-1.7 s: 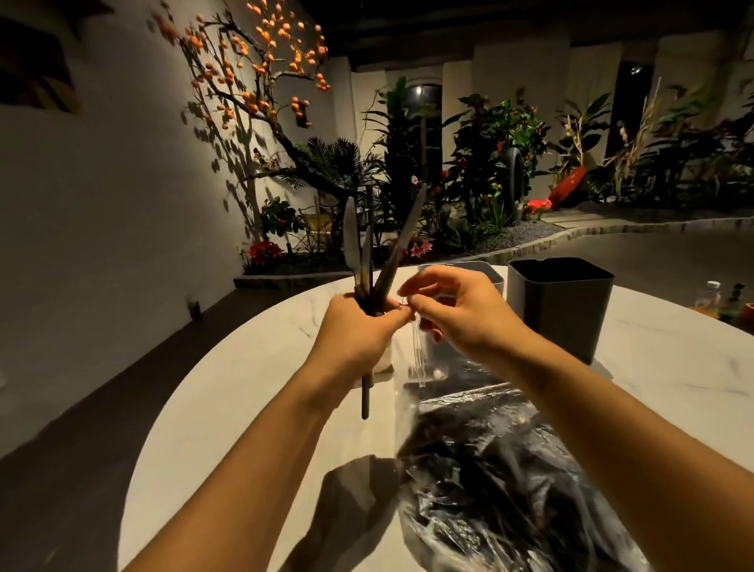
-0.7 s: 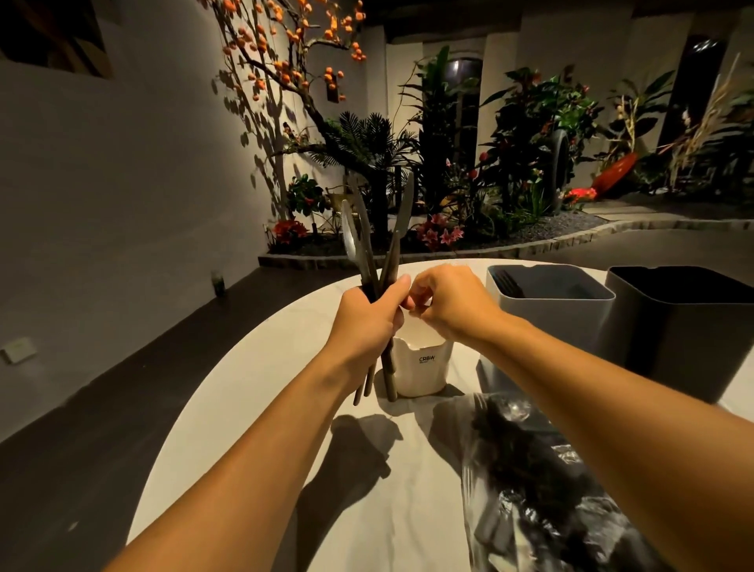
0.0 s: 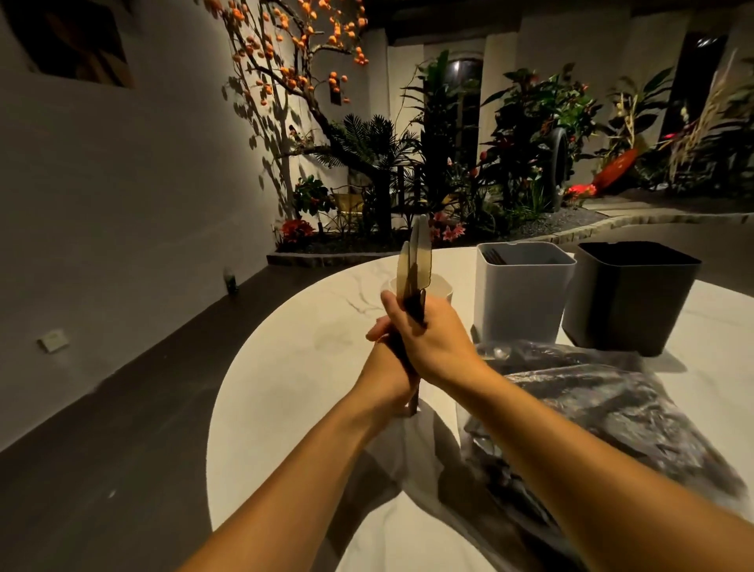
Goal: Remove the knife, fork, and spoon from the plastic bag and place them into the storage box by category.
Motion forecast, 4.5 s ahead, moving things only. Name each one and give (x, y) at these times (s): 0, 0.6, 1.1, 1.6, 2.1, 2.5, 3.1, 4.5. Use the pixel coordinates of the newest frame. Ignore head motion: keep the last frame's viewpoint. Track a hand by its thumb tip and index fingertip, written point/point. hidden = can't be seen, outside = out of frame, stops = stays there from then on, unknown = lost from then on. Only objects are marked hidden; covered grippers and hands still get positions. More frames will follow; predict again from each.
bunch of black plastic knives: (412, 309) (413, 347) (396, 344) (395, 316) (588, 243) (699, 197) (674, 186) hidden
left hand: (415, 335)/(433, 343) (459, 342)/(413, 282) (425, 329)/(416, 333) (413, 291)/(436, 323) (601, 277)/(573, 250) (750, 212)/(703, 230) (692, 206)/(678, 204) (534, 220)/(573, 223)
right hand: (381, 292)/(372, 324) (391, 341)/(387, 356) (386, 373)/(371, 387) (435, 345)/(435, 330) (564, 238)/(568, 255) (700, 179)/(691, 186) (670, 165)/(671, 159) (658, 190)/(633, 241)

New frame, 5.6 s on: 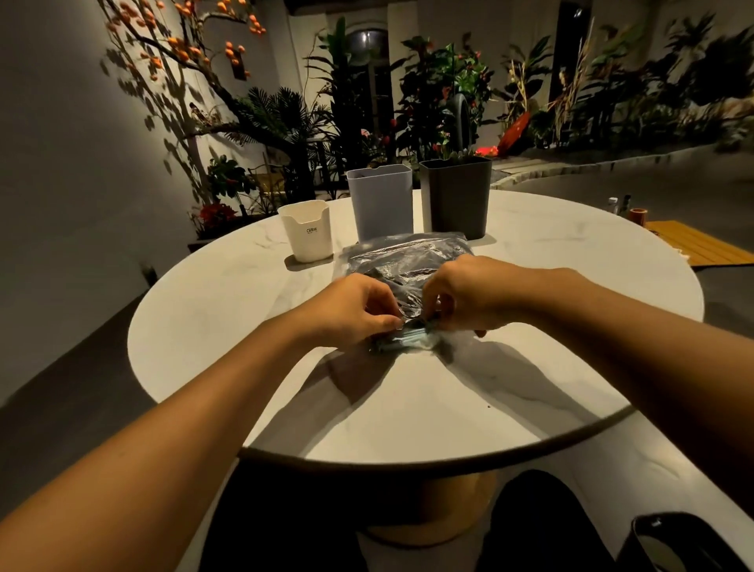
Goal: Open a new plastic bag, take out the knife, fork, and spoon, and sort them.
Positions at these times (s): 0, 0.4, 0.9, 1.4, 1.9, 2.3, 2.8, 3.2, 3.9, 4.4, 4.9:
clear plastic bag of black cutlery: (406, 281) (405, 281) (409, 279) (408, 277) (409, 271) (409, 268) (411, 267) (399, 277) (420, 293) (414, 286) (414, 286)
light blue bag clip: (406, 339) (402, 339) (385, 332) (389, 326) (388, 321) (385, 318) (381, 313) (391, 309) (435, 284) (423, 236) (362, 244)
left hand: (401, 322)/(403, 319) (386, 351)/(384, 326) (350, 333)/(365, 316) (381, 331)/(384, 319) (377, 315)/(385, 325) (377, 309)/(392, 324) (374, 299)/(386, 325) (382, 304)/(392, 301) (423, 291)/(428, 282) (399, 219)/(413, 229) (349, 258)/(335, 248)
right hand: (432, 323)/(423, 320) (419, 325)/(418, 321) (390, 336)/(373, 319) (389, 339)/(383, 317) (375, 342)/(377, 321) (382, 325)/(375, 309) (386, 323)/(383, 307) (398, 303)/(397, 292) (436, 293)/(432, 267) (447, 239)/(442, 242) (387, 252)/(383, 232)

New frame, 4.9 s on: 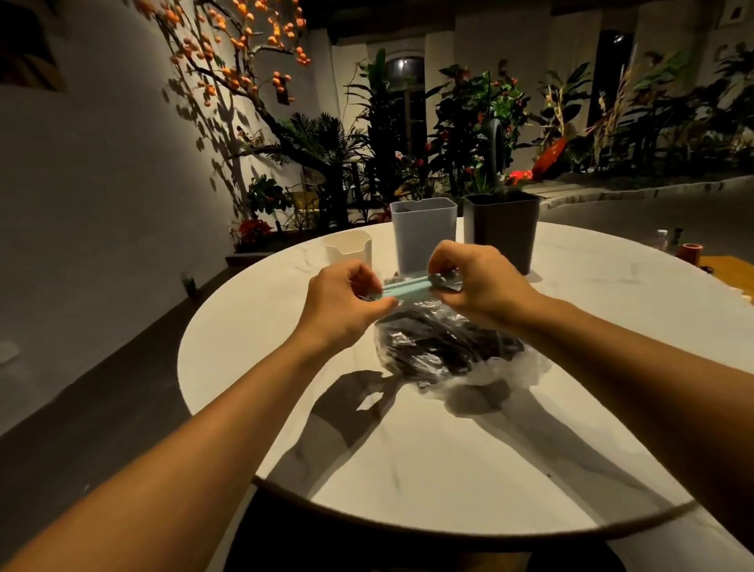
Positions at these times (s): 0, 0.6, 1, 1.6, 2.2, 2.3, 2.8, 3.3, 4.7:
clear plastic bag of black cutlery: (454, 346) (454, 346) (454, 346) (448, 335) (450, 323) (454, 319) (464, 324) (467, 325) (466, 334)
light blue bag clip: (408, 287) (294, 330) (283, 326) (281, 332) stops
left hand: (394, 300)/(380, 289) (295, 337)/(281, 328) (296, 332)/(273, 316) (433, 337)/(428, 334) (506, 406)/(484, 372) (482, 386)/(473, 366) (488, 357)/(471, 371) (479, 386)/(454, 370) (436, 290)/(440, 259)
right hand: (431, 294)/(429, 275) (313, 325)/(296, 312) (310, 333)/(296, 324) (441, 321)/(443, 324) (499, 381)/(501, 374) (505, 374)/(521, 365) (521, 368)/(531, 353) (507, 387)/(539, 364) (497, 353)/(490, 320)

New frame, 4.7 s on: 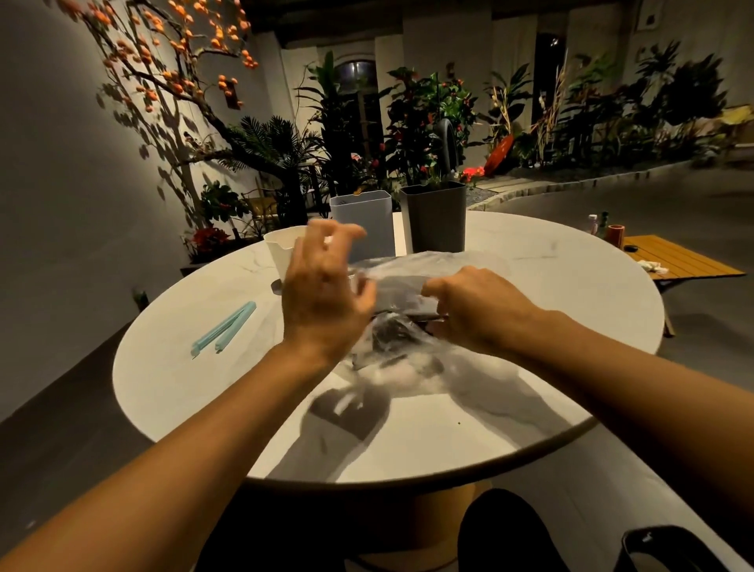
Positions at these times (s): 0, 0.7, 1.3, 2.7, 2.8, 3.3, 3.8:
clear plastic bag of black cutlery: (403, 313) (406, 316) (400, 319) (395, 327) (394, 327) (388, 325) (395, 323)
left hand: (362, 269)/(363, 239) (393, 361)/(390, 270) (398, 345)/(407, 276) (369, 279)/(379, 296) (361, 272)/(377, 296) (344, 259)/(378, 290) (357, 263)/(387, 266)
right hand: (425, 325)/(419, 296) (435, 360)/(410, 268) (419, 331)/(395, 295) (395, 322)/(372, 308) (388, 332)/(362, 311) (400, 321)/(383, 301) (393, 282)/(381, 266)

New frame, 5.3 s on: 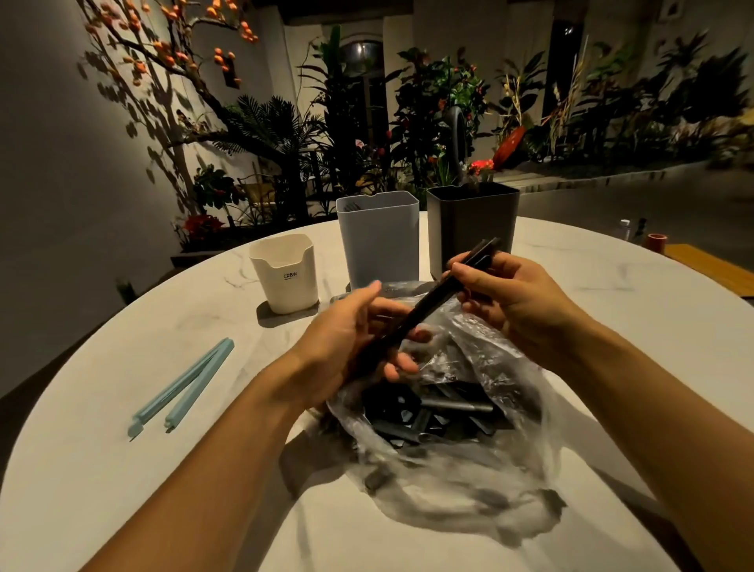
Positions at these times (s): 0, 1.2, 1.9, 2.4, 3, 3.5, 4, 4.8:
few black plastic knives: (434, 301) (411, 318) (418, 311) (416, 306) (402, 290) (456, 248) (485, 160) (471, 171)
black plastic fork: (424, 310) (386, 314) (385, 320) (384, 320) (379, 306) (440, 262) (438, 188) (435, 176)
left hand: (380, 283)/(423, 321) (375, 286)/(386, 287) (403, 297)/(412, 292) (403, 292)/(408, 295) (393, 271)/(405, 279) (448, 219)/(460, 222) (436, 122)/(452, 149) (430, 116)/(445, 128)
right hand: (459, 272)/(450, 266) (417, 323)/(407, 309) (417, 312)/(398, 322) (416, 298)/(395, 294) (401, 298)/(383, 289) (435, 181)/(421, 193) (501, 82)/(493, 81) (471, 173)/(472, 170)

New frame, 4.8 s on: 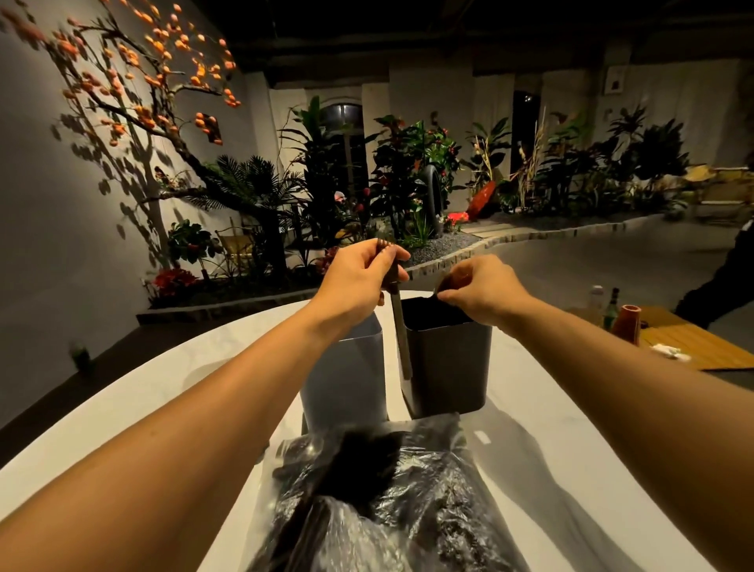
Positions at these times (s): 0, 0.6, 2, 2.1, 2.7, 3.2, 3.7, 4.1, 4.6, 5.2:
clear plastic bag of black cutlery: (383, 507) (383, 507) (383, 507) (383, 507) (392, 471) (395, 502) (390, 491) (394, 496) (403, 499) (406, 485)
black plastic fork: (397, 309) (351, 296) hidden hidden hidden hidden hidden hidden hidden hidden
left hand: (389, 246)/(407, 257) (336, 232)/(337, 231) (308, 409)/(312, 413) (312, 470)/(315, 484) outside outside outside/(339, 553) outside outside outside
right hand: (439, 294)/(440, 291) (345, 283)/(344, 265) (329, 428)/(337, 441) (324, 511)/(334, 521) outside outside outside outside outside outside

